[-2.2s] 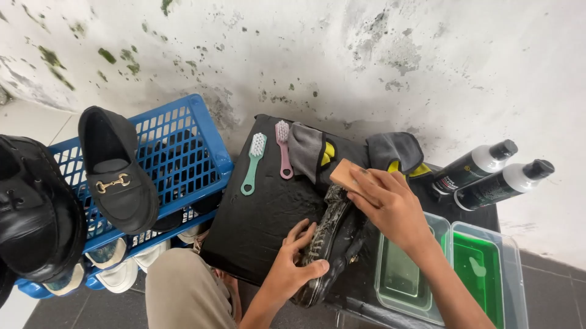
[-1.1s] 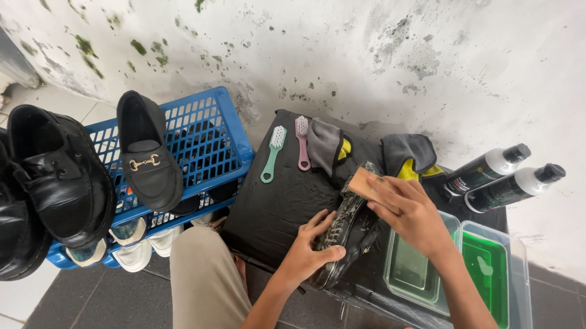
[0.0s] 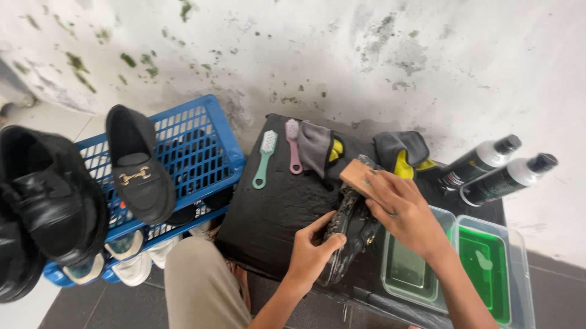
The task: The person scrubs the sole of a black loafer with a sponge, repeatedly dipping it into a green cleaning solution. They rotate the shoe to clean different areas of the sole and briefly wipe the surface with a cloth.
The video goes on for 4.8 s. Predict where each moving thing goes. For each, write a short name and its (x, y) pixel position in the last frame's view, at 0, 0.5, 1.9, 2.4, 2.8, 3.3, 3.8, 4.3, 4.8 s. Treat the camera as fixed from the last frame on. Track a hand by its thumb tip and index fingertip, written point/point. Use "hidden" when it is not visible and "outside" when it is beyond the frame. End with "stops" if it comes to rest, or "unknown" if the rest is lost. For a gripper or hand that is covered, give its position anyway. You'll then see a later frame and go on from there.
soapy black loafer with gold buckle: (352, 227) (354, 223) (358, 226) (358, 227) (355, 227) (362, 221) (361, 219) (363, 221) (364, 224)
wooden block scrub brush: (367, 182) (378, 182) (374, 223) (375, 218) (371, 224) (366, 225) (366, 217) (367, 232) (375, 233)
left hand: (342, 240)/(336, 215) (341, 237)/(337, 213) (347, 250)/(344, 219) (346, 248)/(343, 219) (346, 249)/(343, 219) (346, 245)/(347, 218) (345, 244)/(344, 215) (349, 251)/(348, 221) (353, 254)/(345, 218)
right hand: (372, 206)/(366, 175) (381, 205)/(379, 173) (374, 243)/(368, 213) (375, 237)/(371, 205) (369, 246)/(368, 212) (364, 248)/(363, 216) (365, 238)/(364, 207) (367, 256)/(360, 221) (377, 256)/(370, 220)

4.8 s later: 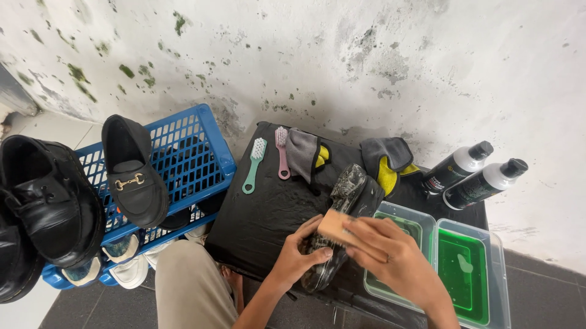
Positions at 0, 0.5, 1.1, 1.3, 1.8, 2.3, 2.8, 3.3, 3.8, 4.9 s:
wooden block scrub brush: (349, 234) (357, 230) (344, 279) (336, 291) (338, 285) (331, 311) (374, 195) (363, 198) (372, 166) (364, 168)
left hand: (331, 254)/(326, 221) (328, 254)/(328, 222) (318, 243)/(325, 219) (318, 243)/(325, 220) (320, 244)/(325, 220) (321, 244)/(327, 222) (319, 244)/(325, 220) (317, 244)/(323, 220) (319, 247)/(322, 223) (323, 250)/(325, 225)
right hand: (351, 256)/(344, 222) (359, 252)/(352, 219) (351, 305)/(330, 278) (343, 318)/(324, 302) (350, 314)/(326, 297) outside/(314, 301) (379, 218)/(374, 185) (369, 219)/(362, 188) (370, 176)/(379, 158) (362, 177)/(372, 160)

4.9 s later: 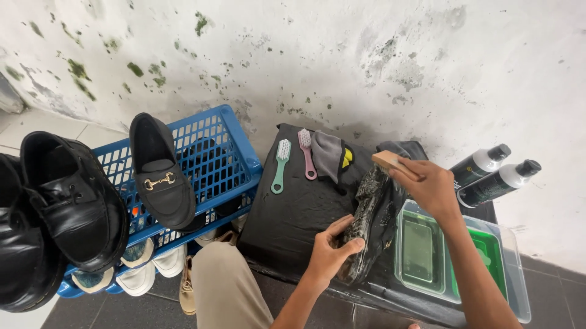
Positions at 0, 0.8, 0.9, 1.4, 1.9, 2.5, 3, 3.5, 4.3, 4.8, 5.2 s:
soapy black loafer with gold buckle: (374, 221) (371, 223) (370, 223) (370, 223) (373, 225) (371, 228) (370, 229) (371, 217) (370, 214) (362, 214) (360, 213)
wooden block scrub brush: (396, 165) (375, 159) (376, 156) (378, 162) (377, 173) (371, 181) (370, 191) (384, 276) (347, 285) (348, 292) (373, 281)
left hand: (361, 244)/(356, 221) (356, 241)/(353, 218) (357, 242)/(354, 218) (355, 240)/(354, 216) (359, 242)/(356, 216) (357, 240)/(357, 216) (356, 238)/(356, 217) (349, 228)/(357, 213) (352, 231)/(362, 219) (340, 225)/(350, 226) (334, 228)/(354, 222)
right hand: (395, 174)/(402, 158) (366, 163)/(379, 143) (371, 159)/(375, 139) (375, 173)/(365, 152) (372, 182)/(363, 160) (372, 193)/(361, 175) (365, 202)/(354, 181) (376, 291)/(380, 258) (341, 292)/(338, 283) (340, 296)/(341, 293) (356, 290)/(367, 276)

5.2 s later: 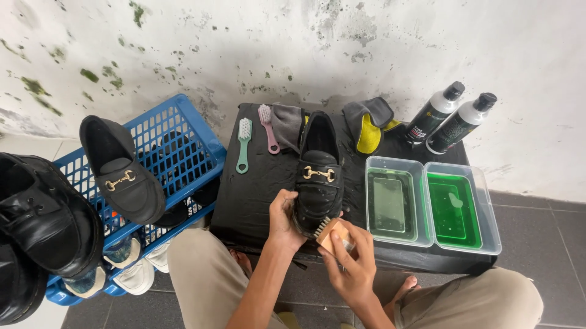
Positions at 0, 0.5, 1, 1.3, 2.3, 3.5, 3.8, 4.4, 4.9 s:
soapy black loafer with gold buckle: (319, 175) (303, 175) (299, 172) (299, 174) (297, 175) (295, 176) (297, 175) (299, 175) (304, 173)
wooden block scrub brush: (336, 238) (335, 202) (315, 217) (332, 179) (330, 190) (333, 161) (341, 154) stops
left hand: (294, 194)/(316, 186) (293, 196)/(301, 200) (286, 193)/(299, 190) (288, 181)/(280, 204) (292, 216)/(283, 197) (285, 211)/(263, 183) (285, 211)/(263, 182) (283, 209)/(263, 182) (289, 208)/(271, 180)
right hand: (322, 249)/(327, 234) (326, 213)/(339, 187) (307, 232)/(313, 212) (327, 182)/(335, 159) (330, 184)/(335, 165) (324, 158)/(332, 150) (335, 153)/(340, 140) (337, 154)/(340, 139) (336, 154)/(337, 135)

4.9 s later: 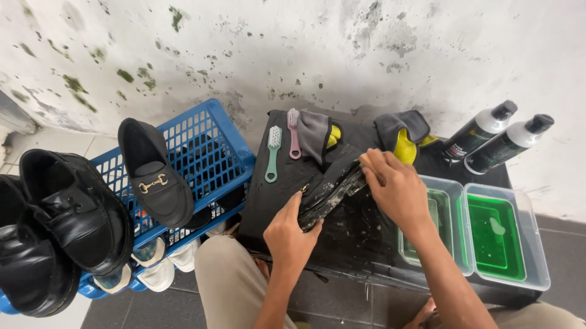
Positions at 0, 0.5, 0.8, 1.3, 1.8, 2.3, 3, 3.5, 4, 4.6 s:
wooden block scrub brush: (372, 167) (377, 165) (378, 161) (373, 170) (370, 175) (377, 175) (389, 171) (366, 194) (370, 182) (396, 156)
left hand: (316, 222)/(299, 193) (326, 227)/(304, 196) (321, 230)/(302, 198) (324, 229)/(304, 196) (324, 229)/(303, 197) (324, 229)/(302, 196) (326, 229)/(300, 193) (330, 227)/(302, 193) stops
right hand: (369, 170)/(372, 150) (374, 171)/(375, 149) (375, 170)/(375, 147) (368, 185)/(372, 178) (363, 189)/(369, 188) (371, 188)/(370, 173) (384, 181)/(382, 155) (364, 210)/(359, 182) (367, 195)/(359, 171) (390, 158)/(397, 136)

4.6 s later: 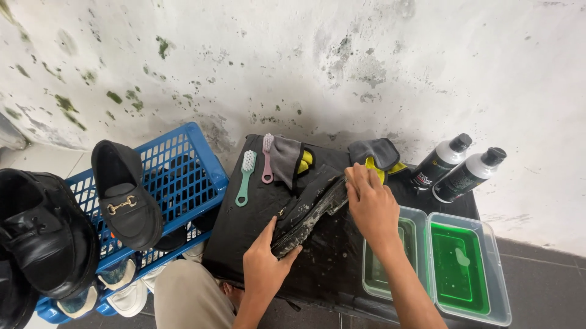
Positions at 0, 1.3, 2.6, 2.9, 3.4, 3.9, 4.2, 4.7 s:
soapy black loafer with gold buckle: (309, 210) (309, 212) (301, 215) (298, 215) (299, 215) (299, 217) (292, 217) (298, 217)
wooden block scrub brush: (357, 185) (455, 255) (465, 246) (468, 250) (472, 255) (380, 195) (328, 172) (340, 176)
left hand: (297, 251)/(272, 220) (294, 250)/(269, 220) (287, 244)/(283, 237) (287, 243)/(283, 237) (287, 243)/(283, 237) (288, 245)/(273, 216) stops
right hand: (352, 187)/(358, 166) (444, 255)/(465, 232) (457, 251)/(470, 233) (457, 252)/(485, 240) (469, 246)/(480, 242) (374, 205)/(380, 180) (324, 175)/(327, 155) (333, 182)/(342, 162)

